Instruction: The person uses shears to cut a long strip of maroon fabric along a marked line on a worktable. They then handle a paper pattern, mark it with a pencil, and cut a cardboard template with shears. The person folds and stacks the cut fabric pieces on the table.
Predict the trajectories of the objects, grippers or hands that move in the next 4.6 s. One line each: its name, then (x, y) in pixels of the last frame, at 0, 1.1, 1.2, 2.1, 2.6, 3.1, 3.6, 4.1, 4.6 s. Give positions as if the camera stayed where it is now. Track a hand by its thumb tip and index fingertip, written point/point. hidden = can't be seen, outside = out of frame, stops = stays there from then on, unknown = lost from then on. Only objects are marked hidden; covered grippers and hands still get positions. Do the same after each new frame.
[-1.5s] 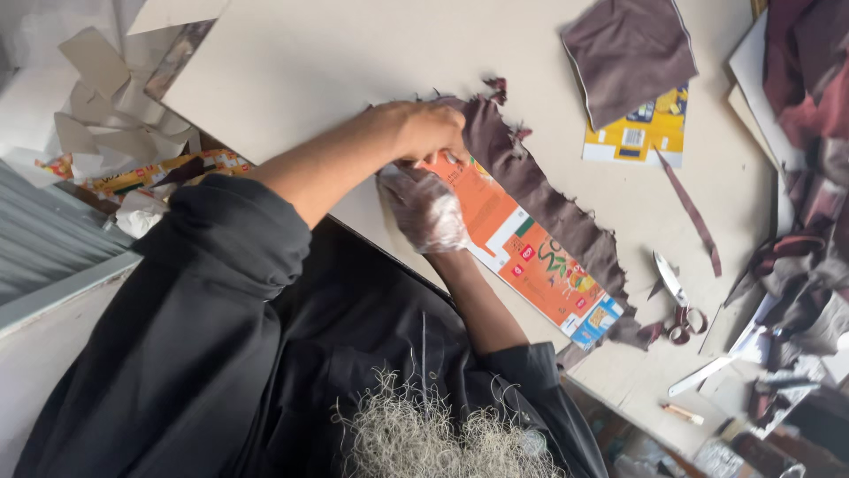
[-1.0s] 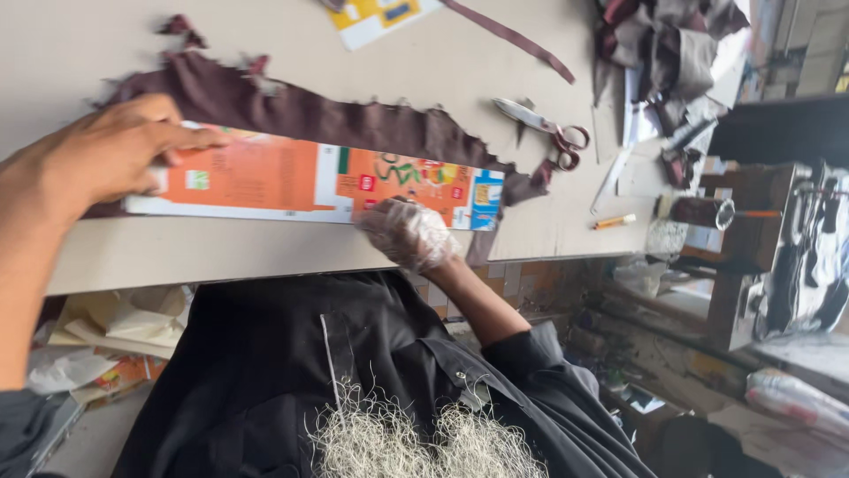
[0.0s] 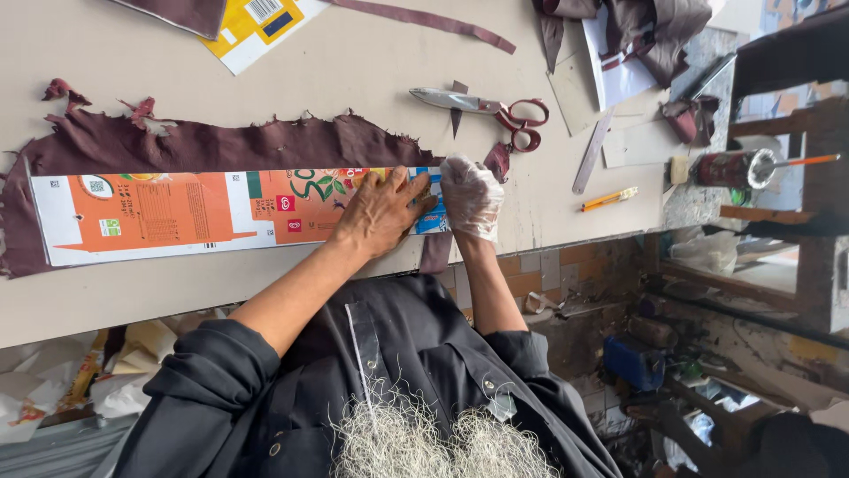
long orange cardboard template: (245, 210) (239, 174) (236, 177) (239, 191) (233, 183) (229, 187) (77, 231) (19, 245) (68, 230)
left hand: (410, 211)/(434, 196) (97, 247)/(56, 230) (95, 245)/(50, 231) (75, 247)/(59, 229) (71, 234)/(49, 224) (73, 244)/(45, 227) (173, 238)/(127, 199) stops
right hand: (446, 163)/(449, 161) (442, 212)/(451, 197) (438, 210)/(447, 194) (440, 209)/(451, 195) (437, 207)/(448, 194) (442, 215)/(454, 200) (260, 194)/(256, 180) (12, 156)/outside (192, 164)/(184, 158)

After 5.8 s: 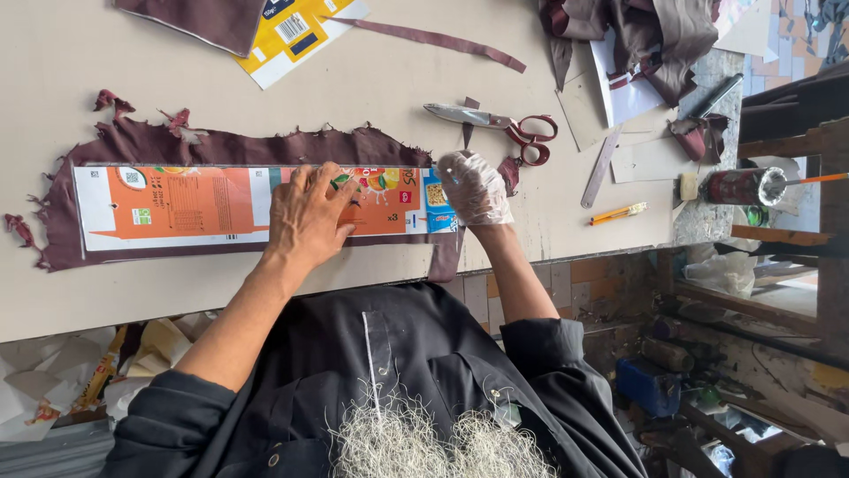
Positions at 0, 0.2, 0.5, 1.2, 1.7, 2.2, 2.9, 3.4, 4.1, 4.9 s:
long orange cardboard template: (263, 204) (270, 216) (264, 232) (237, 42) stops
long chalk-marked maroon fabric piece: (263, 151) (263, 151) (263, 151) (263, 151) (223, 203) (254, 200) (270, 214) (179, 240) (191, 185) (194, 194)
red-handled shears: (499, 123) (499, 123) (499, 123) (496, 127) (465, 138) (485, 237) (454, 234) (470, 266) (442, 288) (430, 264)
small maroon fabric tab: hidden hidden hidden hidden hidden hidden (385, 244) (396, 97) (470, 30) (470, 30)
left hand: (349, 233)/(352, 183) (355, 238)/(356, 182) (351, 235)/(349, 196) (417, 235)/(407, 234) (382, 294)/(376, 295) (365, 293)/(355, 290) (360, 291)/(356, 291) (362, 181)/(361, 162) (365, 235)/(373, 234) (372, 232)/(374, 228)
right hand: (439, 170)/(442, 169) (447, 177)/(445, 176) (528, 174)/(531, 175) (529, 159)/(524, 146) (467, 183)/(482, 191) (495, 264)/(499, 269) (461, 265)/(472, 263) (478, 296)/(481, 297) (435, 323)/(444, 330) (401, 295)/(410, 307)

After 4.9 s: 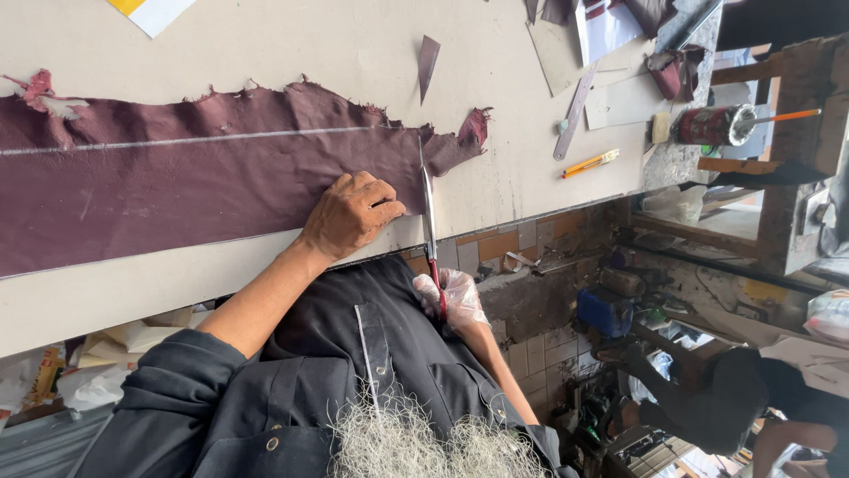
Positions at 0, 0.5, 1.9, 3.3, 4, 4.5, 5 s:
long chalk-marked maroon fabric piece: (206, 179) (204, 181) (156, 203) (134, 187) (126, 175) (139, 171) (168, 160)
red-handled shears: (431, 246) (428, 222) (405, 167) (277, 149) (248, 141) (183, 121) (72, 120)
left hand: (397, 215)/(399, 211) (394, 220)/(397, 215) (357, 215)/(351, 207) (363, 202)/(353, 211) (381, 203)/(370, 210) (384, 207)/(375, 202) (396, 199)/(387, 198)
right hand: (418, 277)/(425, 289) (413, 243)/(422, 262) (432, 205)/(438, 181) (310, 184)/(341, 166) (275, 176)/(314, 148) (236, 157)/(268, 136) (119, 163)/(176, 146)

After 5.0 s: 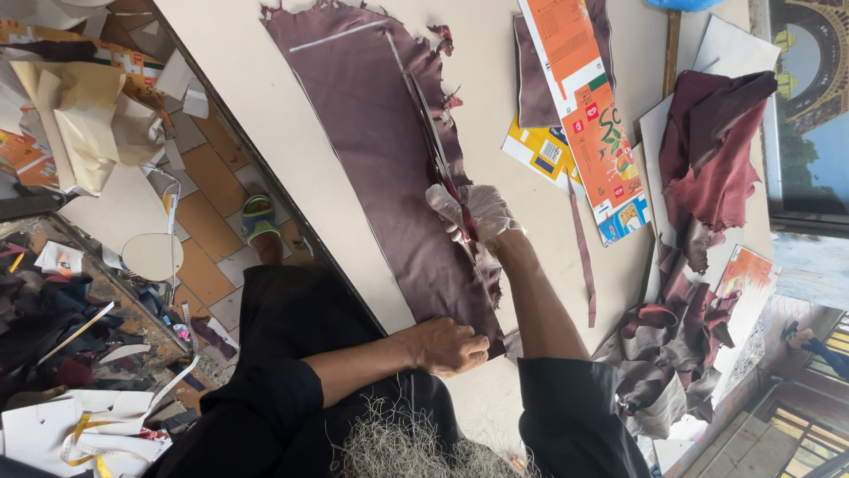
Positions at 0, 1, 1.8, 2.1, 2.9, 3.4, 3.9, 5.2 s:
long chalk-marked maroon fabric piece: (387, 179) (404, 192) (434, 272) (461, 298) (448, 290) (464, 287) (454, 288) (653, 171)
red-handled shears: (440, 162) (424, 120) (450, 388) (348, 364) (291, 256) (345, 254) (513, 407) (575, 448)
short ragged maroon offcut: hidden hidden hidden hidden (341, 182) (295, 227) hidden (486, 264)
left hand: (479, 364)/(469, 353) (474, 367)/(464, 364) (408, 291)/(411, 294) (315, 213)/(325, 209) (298, 219)/(298, 217) (270, 246)/(271, 242) (354, 190)/(346, 165) (654, 135)/(637, 116)
right hand: (431, 200)/(450, 220) (435, 185)/(458, 167) (433, 395)/(428, 394) (350, 387)/(328, 400) (260, 269)/(243, 289) (288, 270)/(294, 273) (467, 394)/(461, 414) (494, 378)/(521, 371)

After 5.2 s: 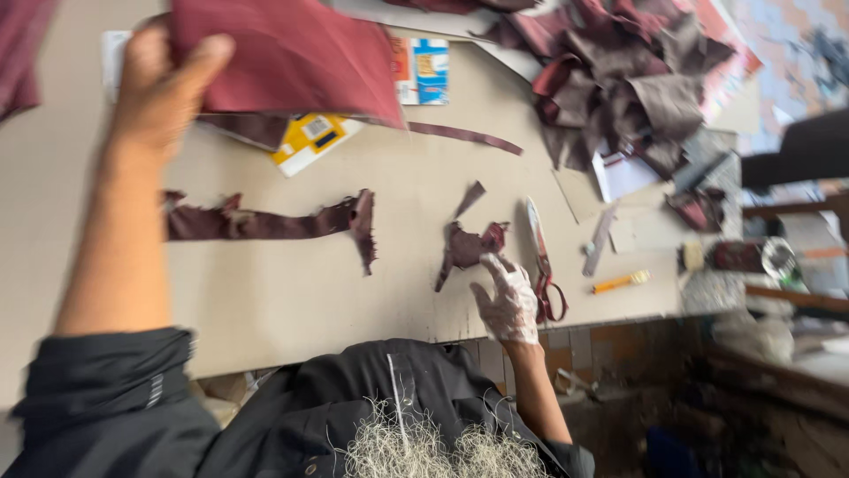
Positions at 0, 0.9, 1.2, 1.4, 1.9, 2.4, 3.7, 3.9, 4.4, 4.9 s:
long chalk-marked maroon fabric piece: (285, 60) (256, 90) stops
small jagged maroon scrap with red tip: (467, 247) (596, 219) (639, 230) stops
irregular dark maroon fabric piece: hidden (540, 111) (544, 119) (534, 108) (411, 244) (326, 245) (364, 285) (366, 279) (370, 278) (383, 278)
left hand: (223, 59)/(218, 56) (347, 229)/(339, 195) (456, 284)/(473, 241) (410, 230)/(435, 220) (379, 224)/(368, 202) (260, 244)/(218, 217) (240, 294)/(243, 272) (239, 291)/(235, 279) (258, 288)/(227, 298) (259, 299)/(204, 294)
right hand: (472, 283)/(485, 255) (566, 211)/(599, 185) (549, 144)/(561, 118) (522, 146)/(514, 135) (469, 231)/(475, 197) (447, 234)/(456, 234) (475, 298)/(503, 288) (483, 295)/(506, 289) (478, 280)/(496, 284) (510, 254)/(519, 258)

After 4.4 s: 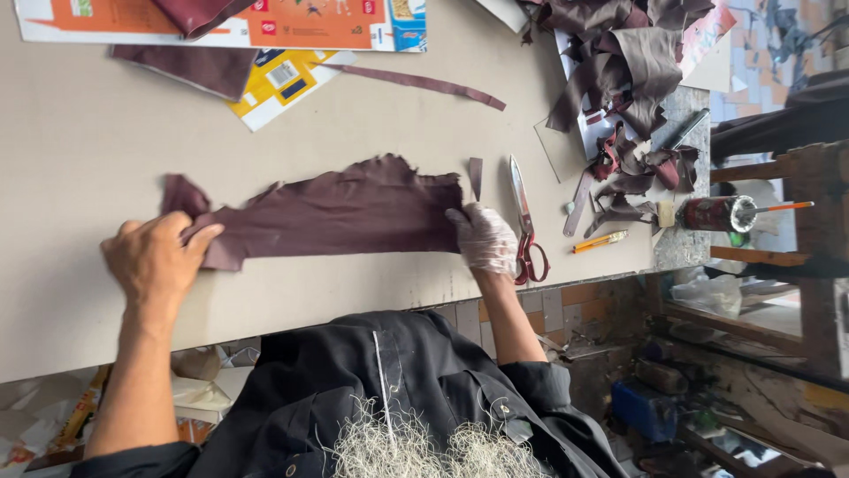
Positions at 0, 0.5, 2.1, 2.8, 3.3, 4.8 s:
irregular dark maroon fabric piece: (338, 215) (350, 211) outside hidden hidden hidden
wide mauve fabric scrap: hidden hidden hidden (590, 81) (546, 56) outside
thin maroon fabric strip: (419, 82) (419, 82) (419, 82) (419, 82) (419, 82) (351, 195)
left hand: (220, 231)/(187, 243) (222, 241)/(160, 236) outside (339, 199)/(330, 174) (356, 201)/(347, 181) outside
right hand: (448, 210)/(467, 215) (479, 181)/(488, 186) (392, 228)/(405, 216) (561, 104)/(571, 91) (506, 100)/(521, 69) (387, 204)/(394, 200)

